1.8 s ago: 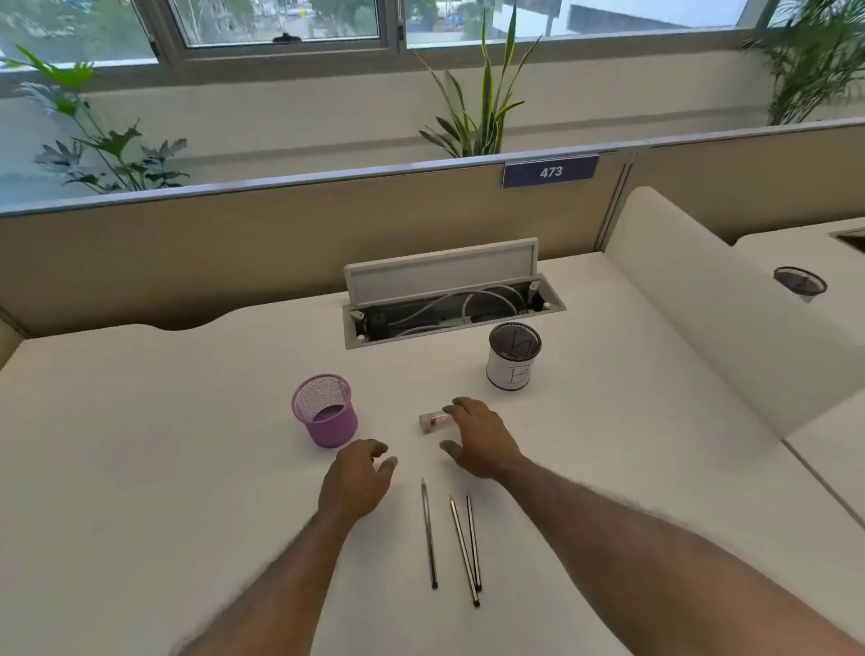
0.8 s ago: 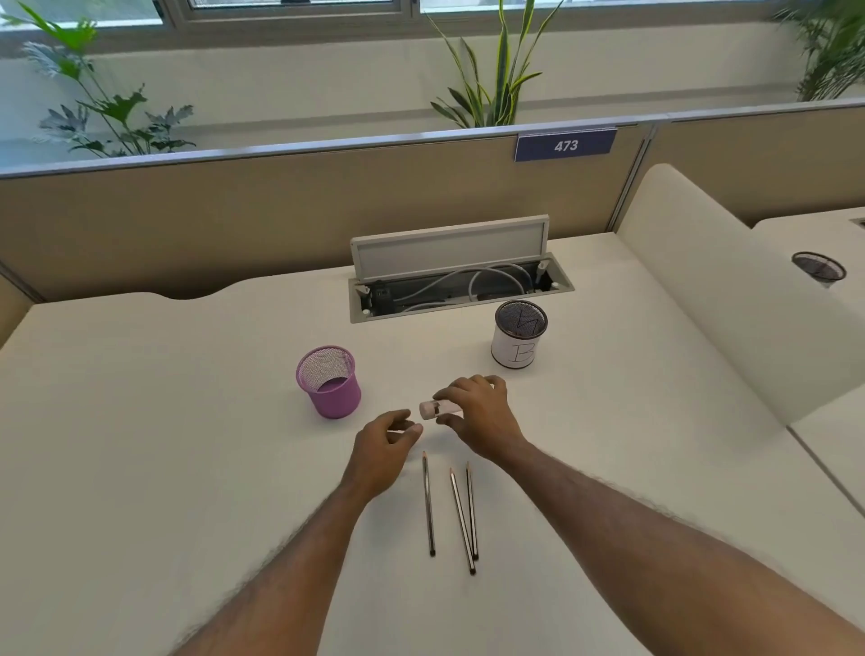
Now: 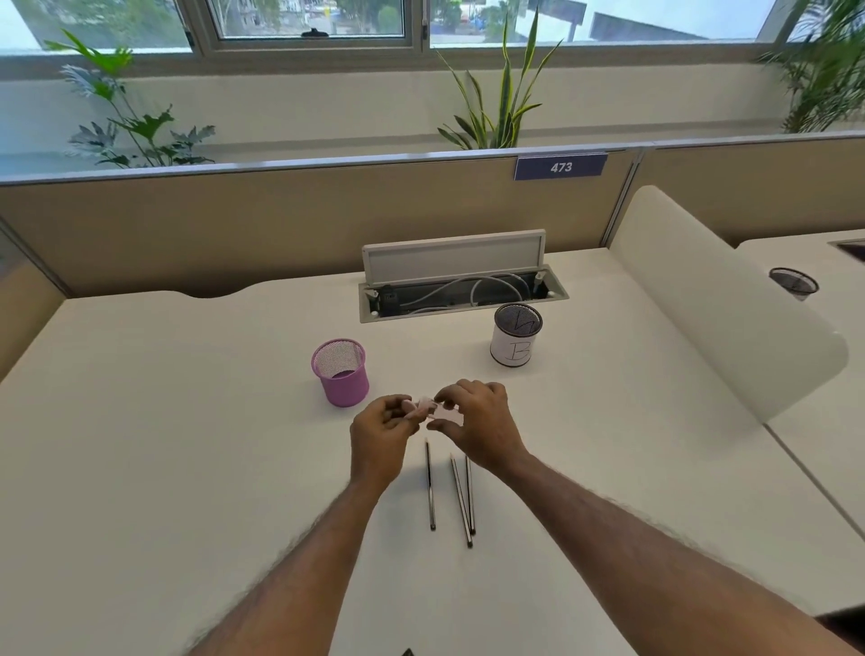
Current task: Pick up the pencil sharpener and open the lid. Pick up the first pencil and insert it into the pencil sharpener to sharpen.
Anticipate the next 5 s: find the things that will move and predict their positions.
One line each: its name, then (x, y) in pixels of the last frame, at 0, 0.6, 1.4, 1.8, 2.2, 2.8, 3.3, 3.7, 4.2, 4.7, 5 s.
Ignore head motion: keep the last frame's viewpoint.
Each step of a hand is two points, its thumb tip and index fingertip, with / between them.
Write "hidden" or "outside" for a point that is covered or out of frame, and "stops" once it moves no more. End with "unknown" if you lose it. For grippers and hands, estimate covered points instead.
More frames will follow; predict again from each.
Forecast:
clear pencil sharpener with pink lid: (427, 407) (431, 419) (410, 431) (397, 429) (414, 411) (406, 404) (401, 387) (401, 387) (403, 385) (407, 388) (402, 392)
dark striped pencil: (470, 494) (470, 494) (476, 493) (475, 459) (449, 414) (458, 411) (447, 402) (440, 409) (451, 395) (446, 401) (445, 404)
left hand: (425, 410)/(414, 403) (425, 417)/(425, 415) (399, 413)/(398, 411) (397, 409)/(402, 405) (418, 408)/(425, 401) (411, 408)/(398, 389) (400, 387)/(401, 378) (400, 389)/(407, 380) (412, 380)/(415, 385) (411, 389)/(414, 382) (410, 390)/(412, 391)
right hand: (428, 422)/(438, 403) (424, 431)/(435, 412) (470, 475)/(484, 474) (470, 448)/(471, 450) (454, 421)/(449, 418) (447, 419)/(445, 410) (437, 405)/(436, 399) (442, 407)/(436, 418) (449, 395)/(458, 396) (447, 400)/(451, 417) (443, 413)/(456, 405)

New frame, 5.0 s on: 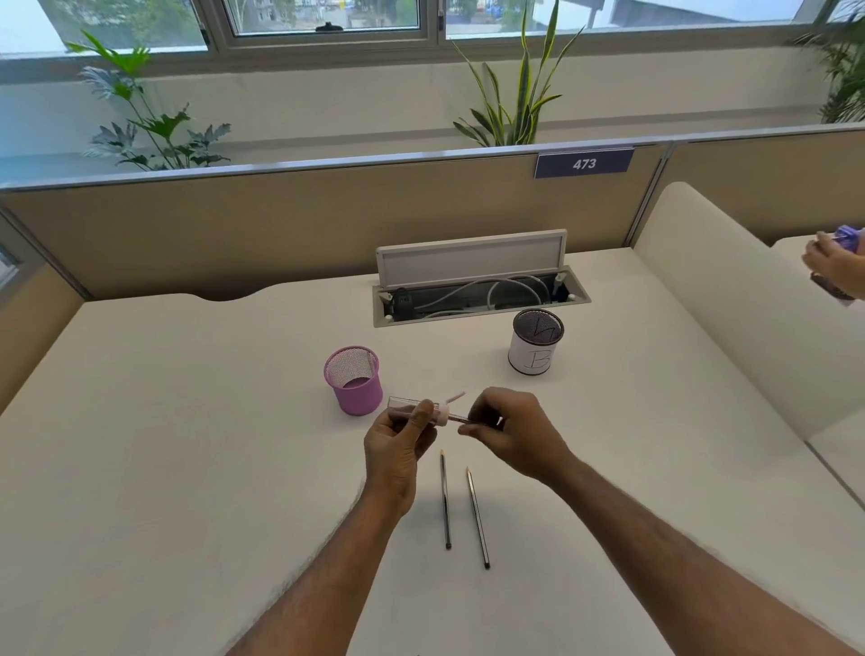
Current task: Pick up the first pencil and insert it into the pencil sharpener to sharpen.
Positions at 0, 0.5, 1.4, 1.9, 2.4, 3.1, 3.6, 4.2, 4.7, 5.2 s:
clear pencil sharpener with pink lid: (418, 408) (419, 405) (425, 402) (428, 399) (416, 398) (417, 399) (418, 398) (423, 394) (420, 403) (430, 395)
left hand: (426, 407)/(428, 407) (426, 402)/(431, 403) (434, 402)/(433, 402) (434, 404)/(434, 402) (429, 392)/(431, 399) (425, 402)/(426, 404) (429, 400)/(432, 401) (436, 399)/(431, 400) (431, 406)/(435, 407) (441, 404)/(446, 395)

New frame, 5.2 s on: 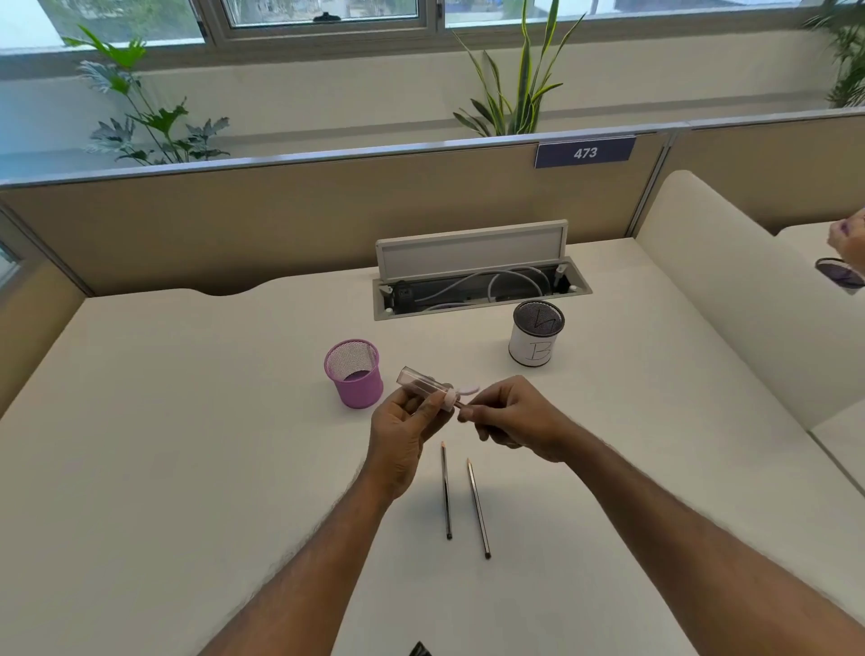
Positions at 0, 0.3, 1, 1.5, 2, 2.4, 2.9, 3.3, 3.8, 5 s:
dark striped pencil: (464, 406) (469, 409) (465, 411) (460, 406) (468, 412) (463, 416) (465, 416) (466, 421) (472, 425) (494, 444)
left hand: (440, 397)/(445, 387) (440, 399)/(433, 401) (447, 402)/(442, 390) (434, 394)/(428, 396) (446, 402)/(443, 395) (443, 397)/(440, 398) (438, 406)/(439, 405) (446, 409)/(449, 400) (447, 413)/(448, 398) (429, 402)/(425, 388)
right hand: (462, 415)/(462, 424) (464, 411)/(471, 410) (466, 411)/(468, 428) (458, 410)/(466, 412) (467, 411)/(469, 429) (455, 429)/(469, 422) (461, 420)/(473, 429) (466, 422)/(472, 436) (470, 415)/(472, 445) (473, 431)/(467, 438)

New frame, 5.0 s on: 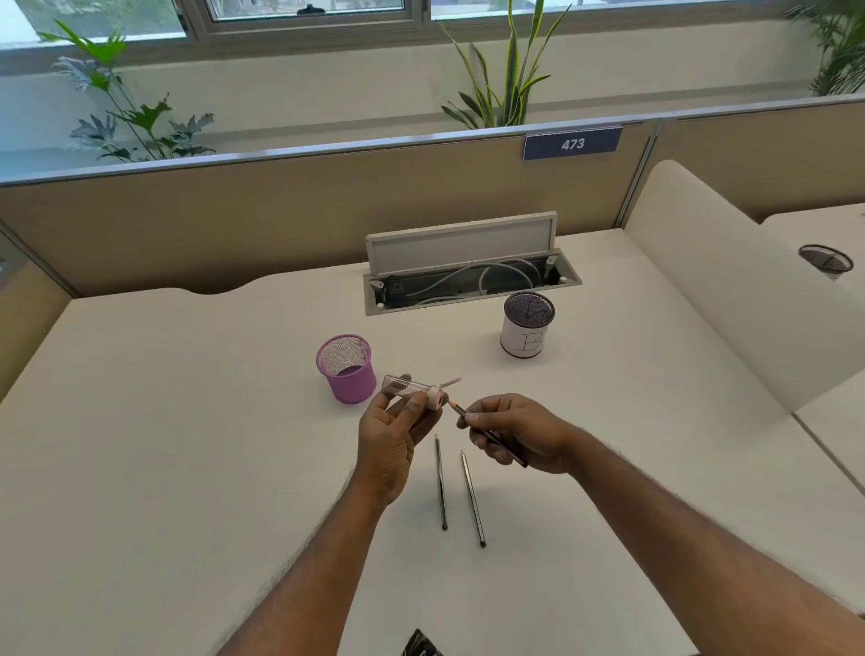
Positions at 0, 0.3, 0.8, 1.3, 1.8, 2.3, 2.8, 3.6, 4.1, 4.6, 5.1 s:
dark striped pencil: (487, 433) (488, 434) (454, 415) (456, 402) (462, 410) (460, 404) (458, 406) (462, 402) (462, 404) (462, 406) (472, 403)
left hand: (421, 394)/(417, 380) (424, 397)/(420, 378) (428, 402)/(421, 391) (423, 398)/(423, 397) (440, 407)/(430, 392) (433, 396)/(429, 395) (432, 400)/(432, 397) (434, 392)/(437, 396) (439, 396)/(442, 387) (434, 395)/(435, 394) (444, 397)/(445, 393)
right hand: (466, 421)/(460, 428) (464, 421)/(458, 430) (456, 413)/(458, 425) (458, 402)/(464, 403) (463, 409)/(466, 421) (461, 405)/(465, 402) (456, 412)/(467, 418) (465, 404)/(469, 402) (460, 410)/(472, 419) (458, 416)/(469, 408) (466, 402)/(464, 403)

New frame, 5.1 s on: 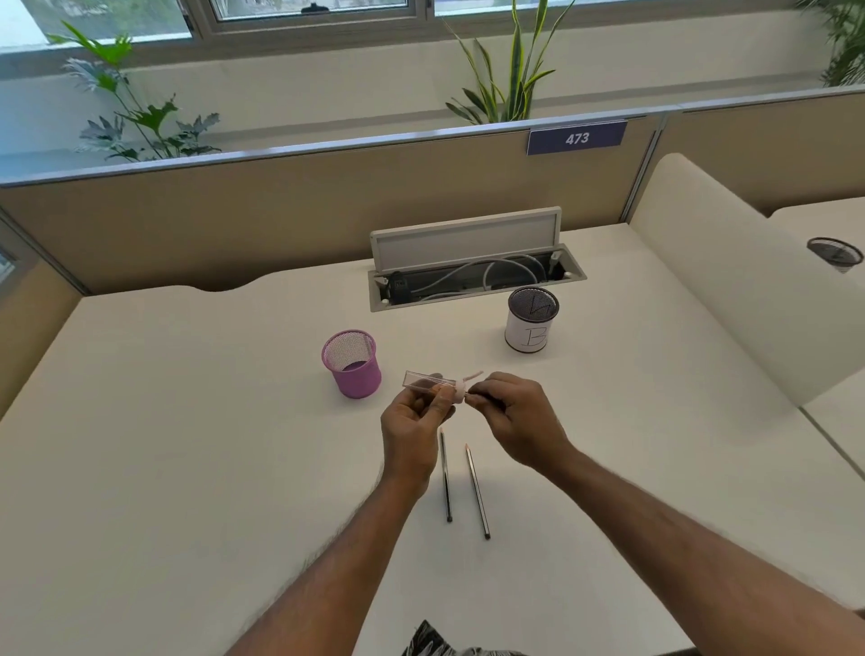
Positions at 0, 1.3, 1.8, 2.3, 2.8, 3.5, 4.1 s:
clear pencil sharpener with pink lid: (432, 384) (450, 390) (412, 380) (433, 395) stops
dark striped pencil: (476, 396) (493, 417) (517, 434) (500, 431) (463, 398) (483, 399) (474, 408)
left hand: (448, 390)/(449, 386) (457, 402)/(461, 381) (417, 385)/(424, 372) (429, 393)/(429, 380) (427, 399)/(440, 390) (446, 400)/(437, 386) (450, 409)/(446, 394)
right hand: (470, 396)/(468, 397) (482, 405)/(480, 426) (500, 414)/(488, 428) (478, 417)/(474, 420) (468, 396)/(461, 400) (476, 403)/(479, 398) (474, 406)/(477, 424)

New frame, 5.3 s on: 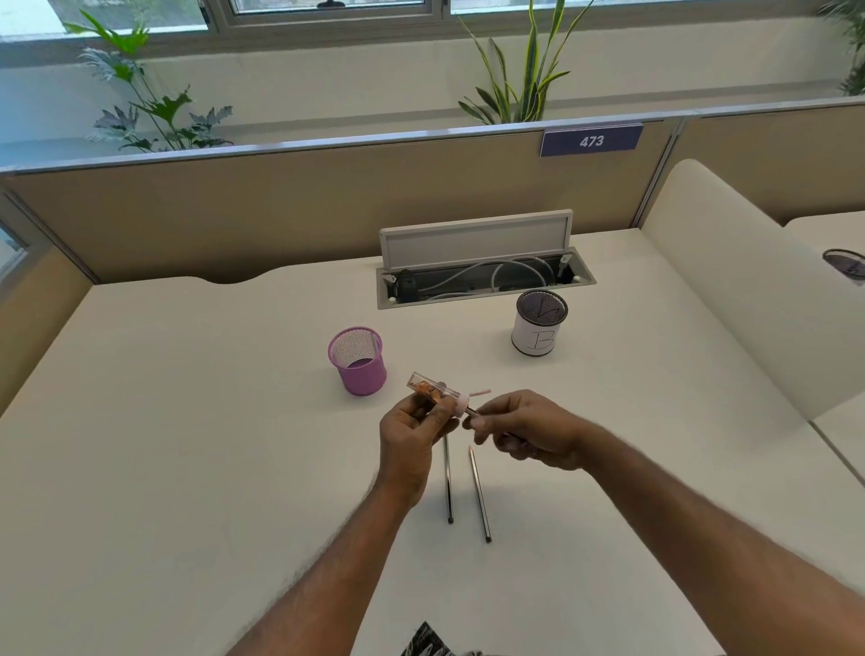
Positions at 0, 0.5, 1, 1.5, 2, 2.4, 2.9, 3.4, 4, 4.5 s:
right hand: (473, 431)/(474, 436) (476, 408)/(483, 410) (475, 424)/(494, 429) (478, 409)/(486, 410) (479, 423)/(492, 434) (474, 415)/(484, 417) (472, 413)/(485, 426) (467, 405)/(476, 410) (472, 403)/(486, 423) (467, 416)/(474, 412)

